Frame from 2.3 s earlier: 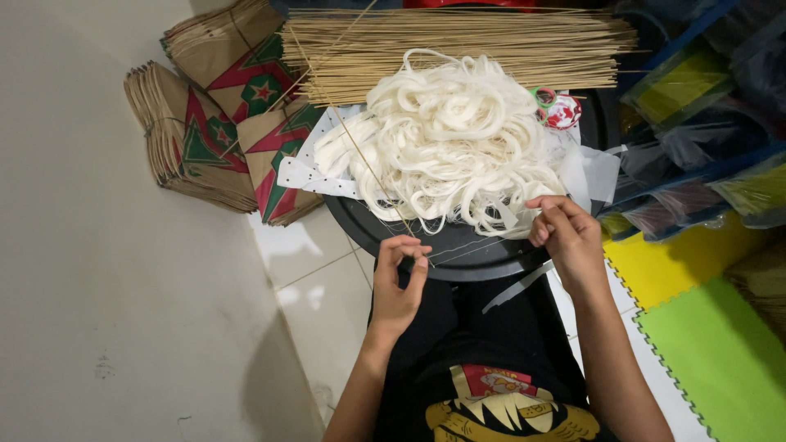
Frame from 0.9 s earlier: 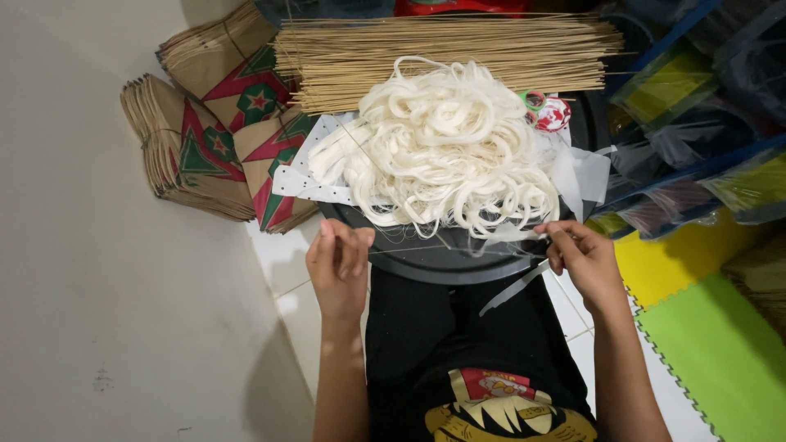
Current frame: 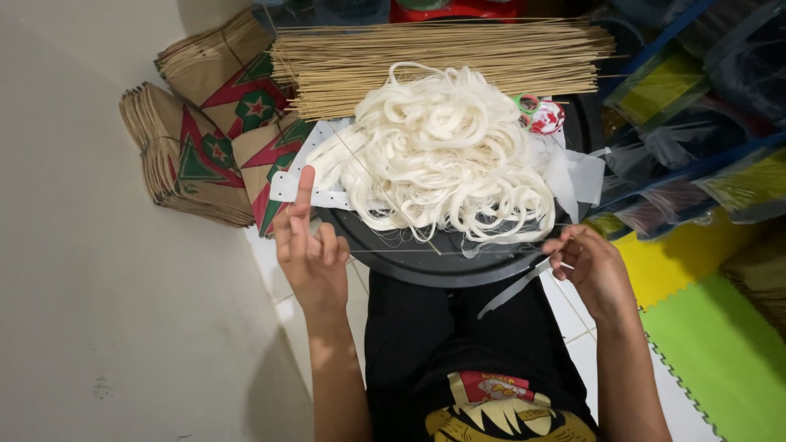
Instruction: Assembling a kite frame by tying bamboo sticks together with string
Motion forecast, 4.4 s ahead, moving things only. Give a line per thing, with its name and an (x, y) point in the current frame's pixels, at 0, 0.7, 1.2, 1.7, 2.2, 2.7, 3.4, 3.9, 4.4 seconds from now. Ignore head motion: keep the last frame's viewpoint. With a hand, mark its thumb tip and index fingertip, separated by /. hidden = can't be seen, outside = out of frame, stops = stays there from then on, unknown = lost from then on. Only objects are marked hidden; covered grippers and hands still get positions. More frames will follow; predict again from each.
crossed bamboo kite frame: (314, 106) (318, 104) (297, 102) (300, 85) (297, 82) (292, 76) (417, 1) (472, 30) (428, 56)
thin white string: (448, 252) (455, 265) (436, 302) (413, 301) (417, 258) (415, 257) (459, 258) (482, 291) (485, 324)
left hand: (290, 222)/(301, 207) (249, 209)/(276, 197) (236, 212)/(265, 199) (442, 202)/(466, 196) (370, 200)/(351, 202) (358, 214)/(353, 215) (442, 268)/(439, 257) (463, 269)/(461, 263) (463, 170)/(461, 148)
right hand: (575, 232)/(562, 236) (606, 243)/(599, 208) (645, 236)/(644, 205) (407, 293)/(429, 273) (459, 196)/(430, 203) (489, 157)/(457, 162) (505, 93)/(466, 80) (492, 98)/(457, 83) (458, 128)/(434, 117)

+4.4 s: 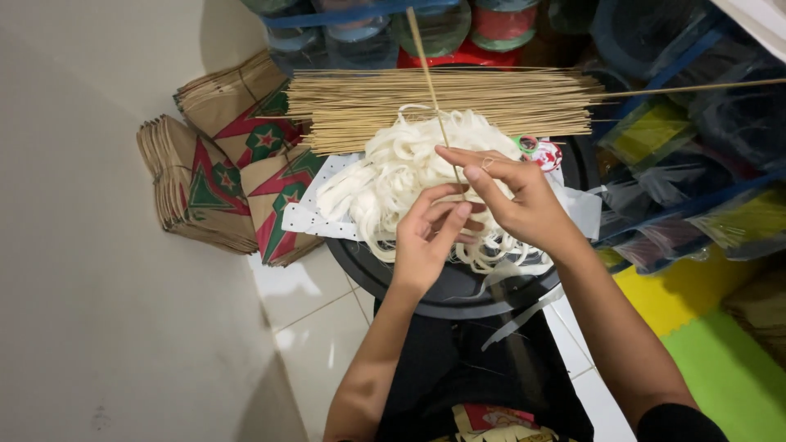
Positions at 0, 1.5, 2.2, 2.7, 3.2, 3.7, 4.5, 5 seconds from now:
crossed bamboo kite frame: (437, 108) (443, 111) (416, 123) (428, 135) (460, 150) (447, 164) (438, 178) (446, 177)
left hand: (469, 208)/(466, 188) (451, 227)/(453, 219) (432, 237)/(433, 233) (441, 243)/(441, 235) (464, 260)/(464, 249) (450, 255)/(435, 209) (442, 212)/(439, 205) (449, 210)/(449, 208)
right hand: (465, 172)/(443, 161) (506, 156)/(486, 156) (544, 156)/(548, 160) (466, 238)/(457, 233) (465, 188)/(455, 183) (450, 199)/(444, 190) (460, 202)/(456, 199) (471, 204)/(461, 207)

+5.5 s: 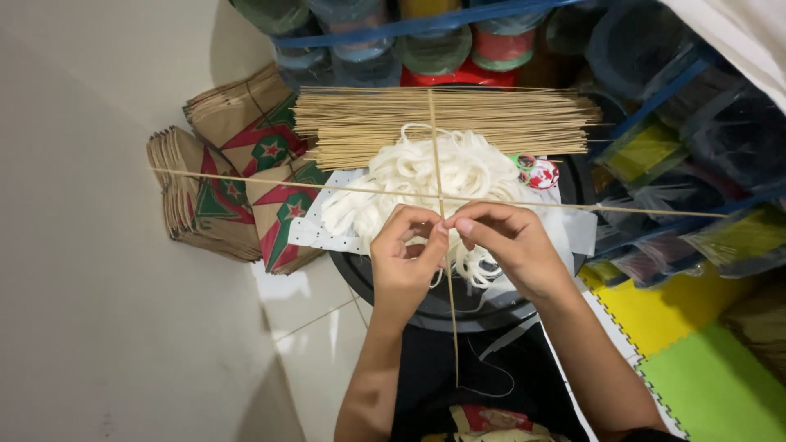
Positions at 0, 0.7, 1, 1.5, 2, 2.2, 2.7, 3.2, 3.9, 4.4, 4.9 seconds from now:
crossed bamboo kite frame: (440, 198) (443, 179) (451, 175) (428, 176) (423, 176) (421, 174) (403, 174) (398, 172) (412, 173) (417, 173) (419, 171)
thin white string: (499, 367) (493, 323) (489, 315) (440, 201) (437, 196) (443, 199) (449, 200) (445, 199) (423, 191) stops
left hand: (442, 224)/(444, 225) (446, 201)/(444, 200) (448, 197)/(450, 194) (434, 198)/(435, 191) (430, 199)/(429, 197) (431, 197)/(431, 197) (413, 197)/(413, 198) (408, 196)/(408, 196) (419, 196)/(419, 191) (422, 194)/(423, 184) (424, 195)/(427, 188)
right hand: (457, 224)/(449, 224) (467, 207)/(451, 202) (461, 203)/(451, 202) (453, 209)/(446, 200) (464, 209)/(453, 204) (475, 213)/(465, 209) (490, 210)/(481, 214) (484, 206)/(477, 212) (428, 200)/(425, 180) (431, 195)/(426, 193) (436, 194)/(431, 206)

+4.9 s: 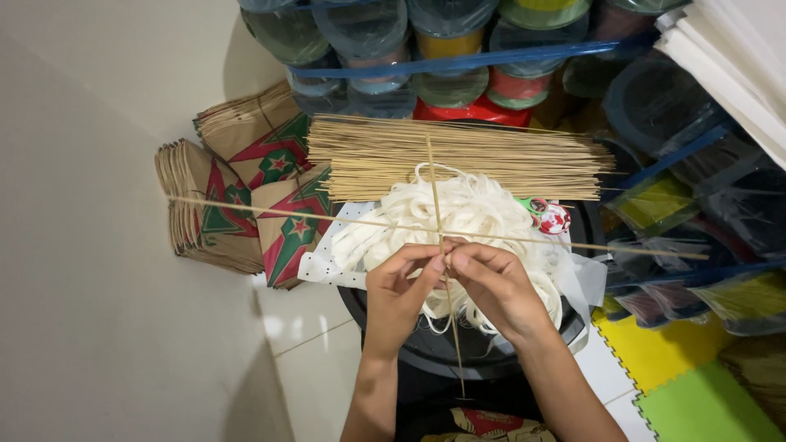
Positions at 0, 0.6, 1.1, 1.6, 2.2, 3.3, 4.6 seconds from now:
crossed bamboo kite frame: (440, 232) (444, 239) (444, 237) (452, 239) (450, 235) (421, 208) (405, 204)
thin white string: (447, 255) (448, 256) (455, 261) (454, 257) (457, 256) (503, 382) (518, 338)
left hand: (445, 260)/(447, 250) (450, 265)/(452, 257) (448, 262)/(451, 259) (453, 263)/(456, 251) (450, 261)/(451, 248) (424, 235)/(428, 227) (575, 234)/(571, 220)
right hand: (456, 255)/(449, 266) (450, 268)/(448, 257) (465, 260)/(463, 255) (457, 275)/(459, 257) (463, 258)/(457, 259) (593, 256)/(594, 255) (600, 247)/(599, 243)

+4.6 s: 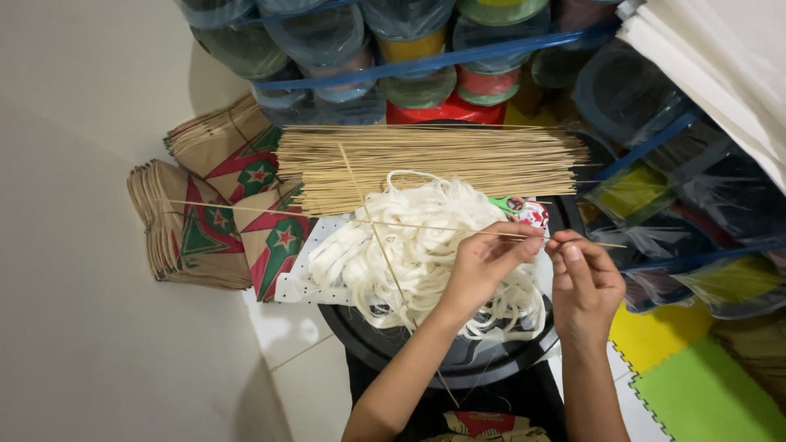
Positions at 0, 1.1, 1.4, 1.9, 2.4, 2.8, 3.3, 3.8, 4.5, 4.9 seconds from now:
crossed bamboo kite frame: (371, 222) (350, 221) (351, 220) (348, 220) (347, 219) (348, 219) (349, 214) (358, 208) (373, 201) (362, 200)
thin white string: (497, 350) (518, 341) (519, 340) (520, 337) (519, 337) (519, 336) (518, 337) (517, 334) (523, 336) (523, 338)
left hand: (542, 244)/(539, 228) (500, 229)/(506, 223) (501, 228)/(507, 222) (497, 227)/(503, 222) (500, 226)/(506, 220) (495, 220)/(500, 216) (496, 222)/(500, 218) (492, 220)/(496, 224) (575, 237)/(598, 223) (575, 235)/(589, 229)
right hand: (573, 250)/(572, 246) (601, 242)/(595, 241) (598, 239)/(595, 243) (593, 233)/(594, 231) (590, 236)/(589, 235) (575, 238)/(580, 231) (584, 236)/(582, 233) (584, 243)/(581, 240) (593, 250)/(589, 248) (583, 249)/(580, 247)

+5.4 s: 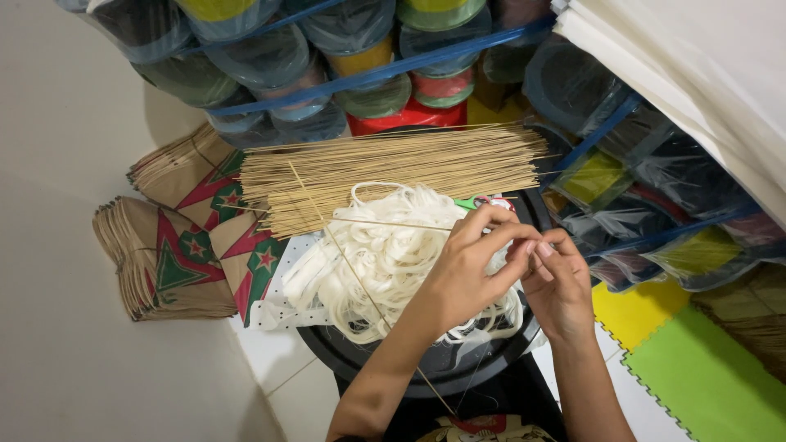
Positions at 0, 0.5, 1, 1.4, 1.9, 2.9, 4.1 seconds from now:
crossed bamboo kite frame: (322, 219) (331, 215) (323, 218) (314, 223) (308, 226) (297, 232) (301, 238)
left hand: (530, 246)/(540, 237) (536, 252)/(542, 243) (533, 253)/(537, 244) (530, 252)/(536, 245) (522, 247)/(526, 239) (519, 237)/(524, 231) (519, 236)/(526, 232)

